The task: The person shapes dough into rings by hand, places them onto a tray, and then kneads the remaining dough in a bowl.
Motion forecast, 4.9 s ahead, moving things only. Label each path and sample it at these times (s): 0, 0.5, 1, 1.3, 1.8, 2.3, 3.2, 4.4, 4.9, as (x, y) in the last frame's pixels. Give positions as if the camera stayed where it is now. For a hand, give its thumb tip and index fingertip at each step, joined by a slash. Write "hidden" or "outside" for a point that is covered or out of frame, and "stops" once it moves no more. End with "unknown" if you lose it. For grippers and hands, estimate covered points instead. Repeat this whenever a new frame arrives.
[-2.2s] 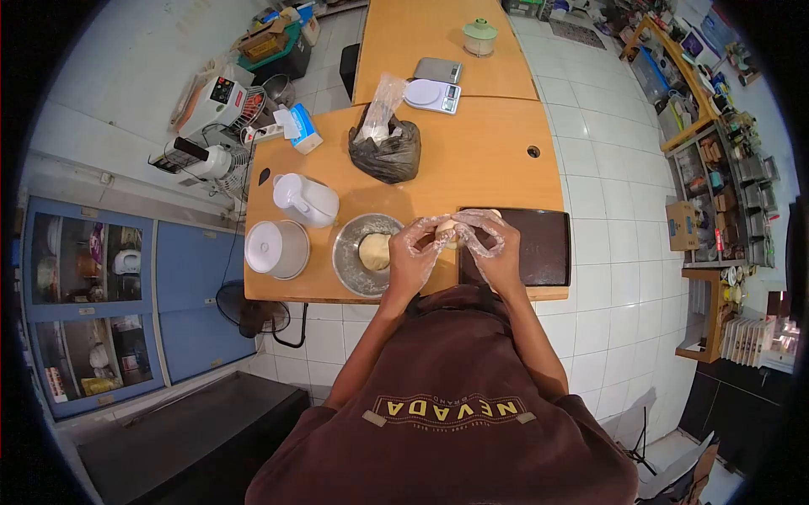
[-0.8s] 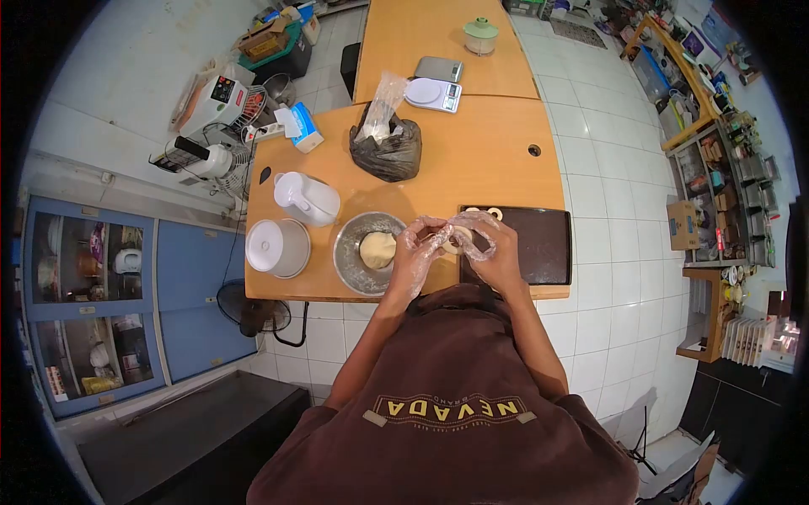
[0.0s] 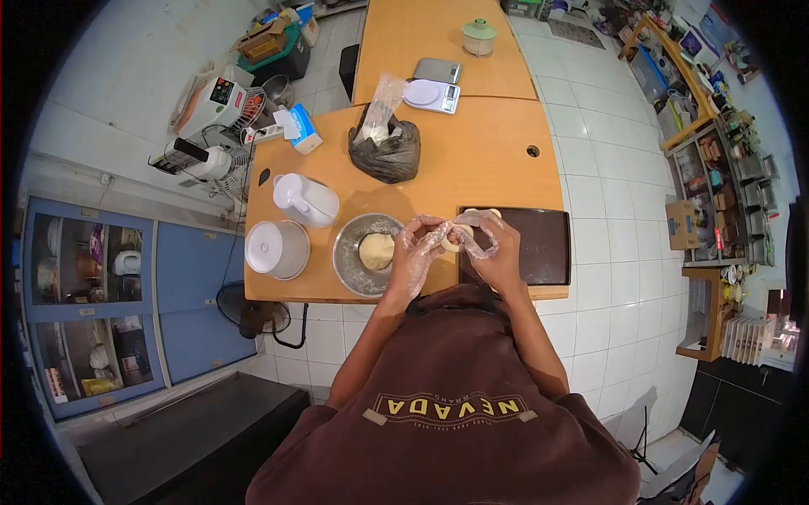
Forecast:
dough ring: (456, 236) (456, 231) (452, 231) (448, 227) (454, 238) (431, 246) (416, 267) (495, 249) (522, 249)
left hand: (441, 230)/(442, 223) (442, 232)/(444, 219) (442, 228)/(443, 217) (439, 228)/(436, 216) (448, 242)/(446, 227) (422, 246)/(425, 234) (399, 259)/(405, 252) (494, 243)/(495, 230) (520, 245)/(516, 241)
right hand: (462, 235)/(462, 218) (462, 231)/(465, 213) (461, 231)/(460, 212) (458, 227)/(461, 207) (461, 238)/(462, 220) (440, 249)/(437, 231) (417, 270)/(423, 252) (504, 247)/(503, 231) (535, 248)/(534, 240)

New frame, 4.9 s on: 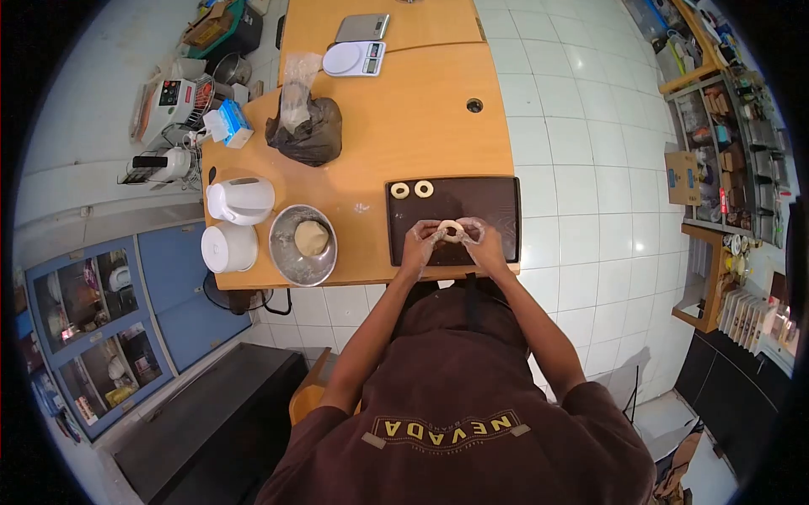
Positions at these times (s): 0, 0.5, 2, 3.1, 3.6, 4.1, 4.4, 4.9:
dough ring: (450, 231) (447, 206) (448, 188) stops
left hand: (443, 229)/(441, 223) (442, 209)/(441, 198) (448, 218)/(444, 196) (400, 214)/(397, 192) (398, 215)/(396, 191) (397, 211)/(394, 188) (416, 208)/(414, 187) (419, 204)/(417, 188)
right hand: (460, 234)/(459, 223) (455, 204)/(454, 198) (457, 201)/(456, 186) (422, 209)/(425, 190) (415, 206)/(422, 189) (415, 205)/(422, 190) (427, 196)/(434, 184) (426, 194)/(433, 187)

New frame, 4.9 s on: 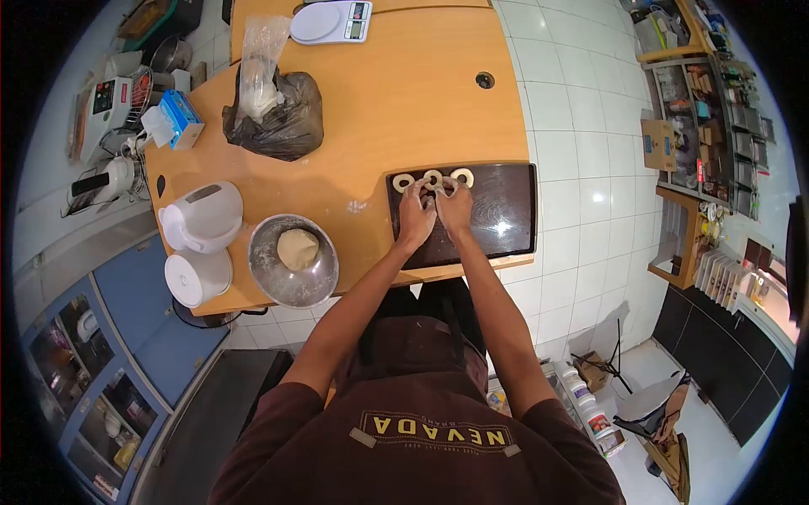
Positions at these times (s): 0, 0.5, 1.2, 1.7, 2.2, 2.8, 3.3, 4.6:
left hand: (431, 200)/(427, 180) (432, 195)/(432, 181) (427, 205)/(424, 187) (409, 210)/(403, 185) (410, 212)/(399, 186) (456, 202)/(452, 180) (453, 204)/(447, 182) (430, 224)/(424, 204)
right hand: (438, 187)/(443, 177) (444, 186)/(447, 178) (439, 188)/(440, 176) (437, 197)/(441, 181) (436, 199)/(441, 185) (466, 185)/(475, 172) (461, 185)/(465, 175) (485, 206)/(485, 198)

